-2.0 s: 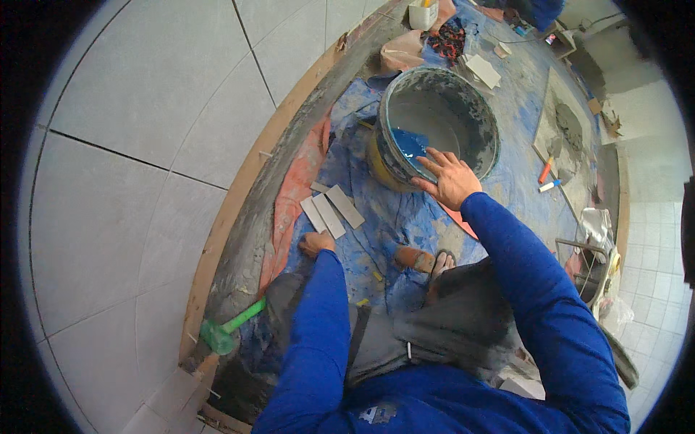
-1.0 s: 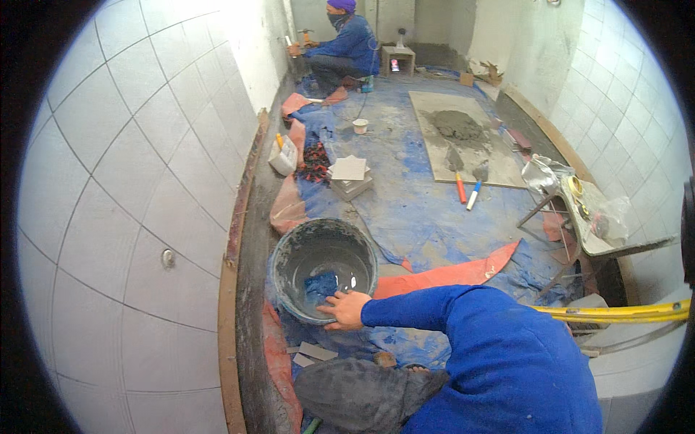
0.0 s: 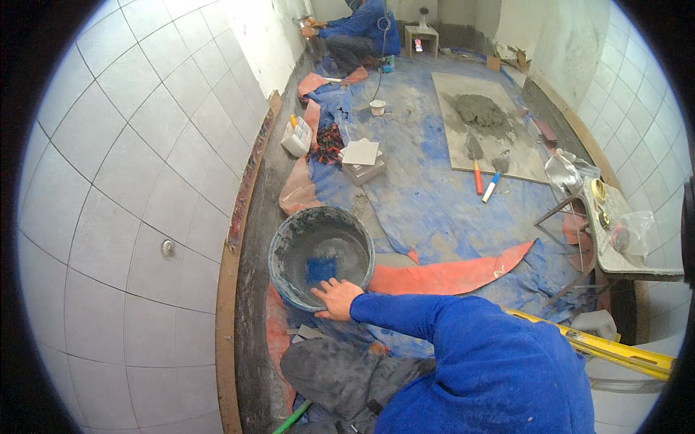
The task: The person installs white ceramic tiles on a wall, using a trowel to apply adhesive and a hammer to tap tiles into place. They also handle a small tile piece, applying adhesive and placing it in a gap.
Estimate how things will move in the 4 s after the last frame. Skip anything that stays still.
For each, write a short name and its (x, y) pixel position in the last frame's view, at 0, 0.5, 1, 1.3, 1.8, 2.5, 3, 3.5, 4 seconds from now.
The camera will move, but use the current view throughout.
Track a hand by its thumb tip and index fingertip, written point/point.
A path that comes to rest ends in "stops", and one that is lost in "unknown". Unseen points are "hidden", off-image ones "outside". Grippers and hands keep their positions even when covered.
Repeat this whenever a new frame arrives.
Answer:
right hand: (317, 316)/(315, 290) (328, 302)/(324, 280) (330, 293)/(329, 274) (334, 284)/(334, 268) (316, 287)/(310, 269) outside (278, 284)/(273, 270) (346, 276)/(345, 263) (347, 273)/(344, 261)

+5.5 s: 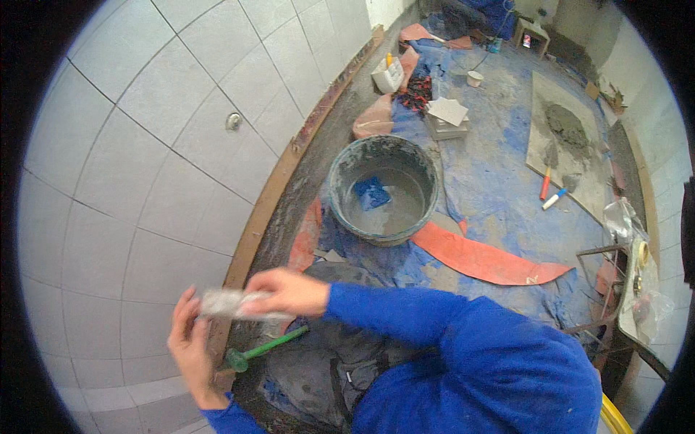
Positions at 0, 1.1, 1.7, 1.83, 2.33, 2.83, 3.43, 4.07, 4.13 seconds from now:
white cut tile strip with stained back: (241, 305) (429, 234) (375, 197) (375, 199) (373, 199) (375, 176) (290, 288) (288, 325) (282, 325)
white cut tile strip: (320, 254) (320, 254) (320, 254) (320, 254) (326, 260) (278, 296) (233, 366) (277, 315) (281, 312)
left hand: (202, 319)/(194, 300) (249, 259)/(251, 252) (328, 281)/(324, 288) (330, 275)/(326, 282) (341, 268)/(336, 273) (302, 288)/(314, 279) (290, 322)/(275, 302) (285, 317)/(283, 304) (278, 317)/(277, 305)
right hand: (248, 312)/(248, 305) (431, 242)/(432, 234) (373, 211)/(385, 206) (373, 212)/(383, 208) (373, 213)/(382, 212) (374, 186)/(385, 176) (295, 291)/(287, 277) (304, 288)/(300, 287) (306, 283)/(302, 281)

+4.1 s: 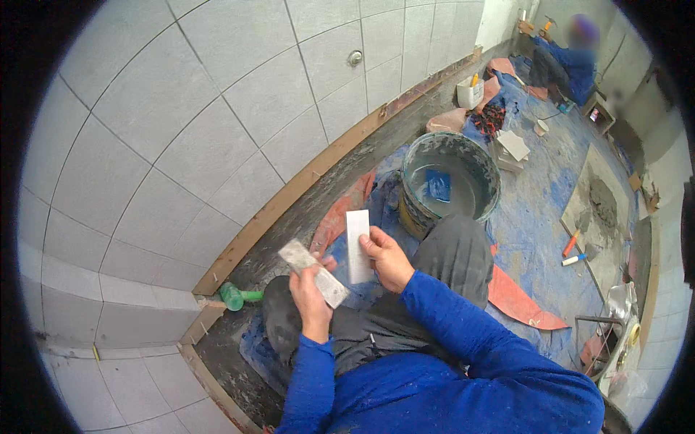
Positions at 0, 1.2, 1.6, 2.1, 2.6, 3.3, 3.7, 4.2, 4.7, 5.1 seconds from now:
white cut tile strip with stained back: (314, 273) (340, 288) (336, 291) (337, 293) (327, 278) (319, 297) (320, 286) (321, 263) (330, 269) (322, 266)
white cut tile strip: (358, 246) (327, 274) (335, 275) (335, 277) (350, 287) (348, 246) (366, 247) stops
left hand: (315, 263)/(316, 251) (315, 269)/(330, 268) (318, 273)/(332, 270) (323, 273)/(335, 270) (318, 271)/(328, 267) (308, 279)/(319, 280) (325, 273)/(330, 268) (308, 288)/(312, 275) (320, 297)/(324, 276) (297, 289)/(309, 276)
right hand: (359, 238)/(351, 237) (329, 292)/(324, 269) (338, 281)/(337, 265) (337, 282)/(334, 264) (344, 296)/(342, 285) (343, 263)/(349, 263) (313, 252)/(309, 247) (329, 222)/(329, 225) stops

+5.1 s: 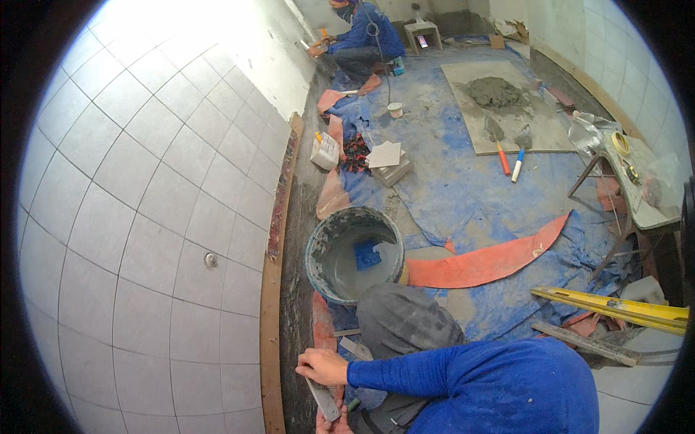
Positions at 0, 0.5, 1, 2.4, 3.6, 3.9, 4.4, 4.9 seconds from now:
white cut tile strip with stained back: (321, 396) (308, 394) (294, 408) (304, 398) (300, 398) (311, 391) (325, 399) (325, 401)
left hand: (320, 421)/(323, 406) (310, 418)/(308, 408) outside/(270, 423) outside/(261, 425) (290, 422)/(291, 409) (301, 411)/(303, 398) (322, 400)/(315, 390) (319, 403)/(315, 391)
right hand: (297, 372)/(302, 369) (297, 386)/(298, 376) (296, 401)/(298, 400) (314, 409)/(293, 394) (291, 384)/(291, 391) (296, 366)/(294, 365) (296, 383)/(291, 381) (302, 384)/(296, 381)

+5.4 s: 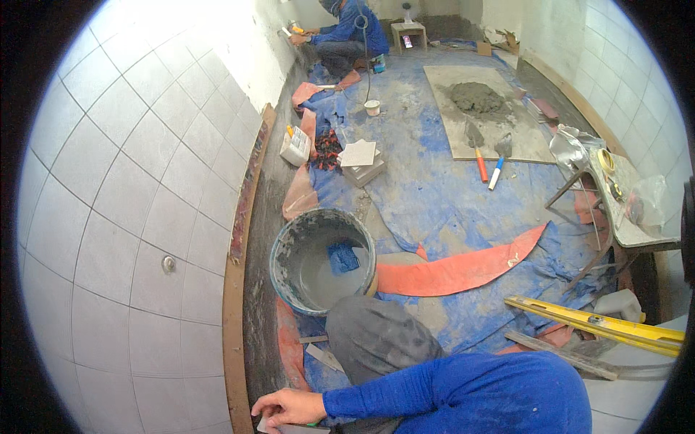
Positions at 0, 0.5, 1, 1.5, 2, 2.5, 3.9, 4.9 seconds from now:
white cut tile strip with stained back: (285, 427) (276, 417) (269, 406) (267, 403) (268, 402) (275, 412) (329, 413) (318, 417)
left hand: (273, 424)/(277, 413) (261, 429)/(267, 422) (266, 424)/(267, 417) (266, 425)/(266, 421) (278, 415)/(271, 408) (290, 414)/(281, 407) (314, 415)/(313, 403) (301, 425)/(304, 404)
right hand: (270, 424)/(263, 419) (271, 423)/(268, 417) (262, 401)/(259, 395) (262, 399)/(259, 393) (263, 400)/(262, 394) (263, 403)/(264, 399) (329, 302)/(329, 295) (330, 298)/(329, 292)

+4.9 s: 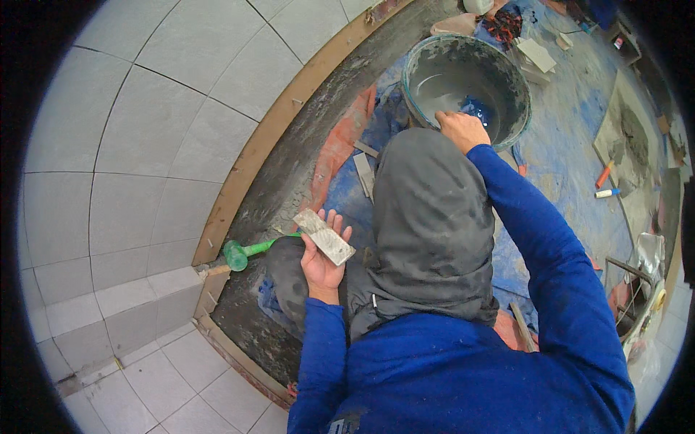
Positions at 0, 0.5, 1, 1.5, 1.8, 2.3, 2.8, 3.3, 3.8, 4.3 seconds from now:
white cut tile strip with stained back: (324, 237) (309, 233) (313, 242) (308, 245) (314, 255) (331, 244) (85, 408) hidden (97, 310) (147, 353)
left hand: (300, 235)/(319, 211) (291, 229)/(312, 212) (291, 235)/(312, 219) (299, 229)/(317, 235) (308, 239)/(325, 253) (334, 235)/(320, 221) unknown
right hand: (440, 127)/(442, 122) (403, 113)/(406, 99) (316, 242)/(323, 233) (328, 205)/(335, 214) (320, 217)/(324, 214) (330, 211)/(332, 211) (342, 189)/(345, 190) (343, 189)/(344, 188) (209, 303)/(193, 263) (195, 332)/(172, 307)

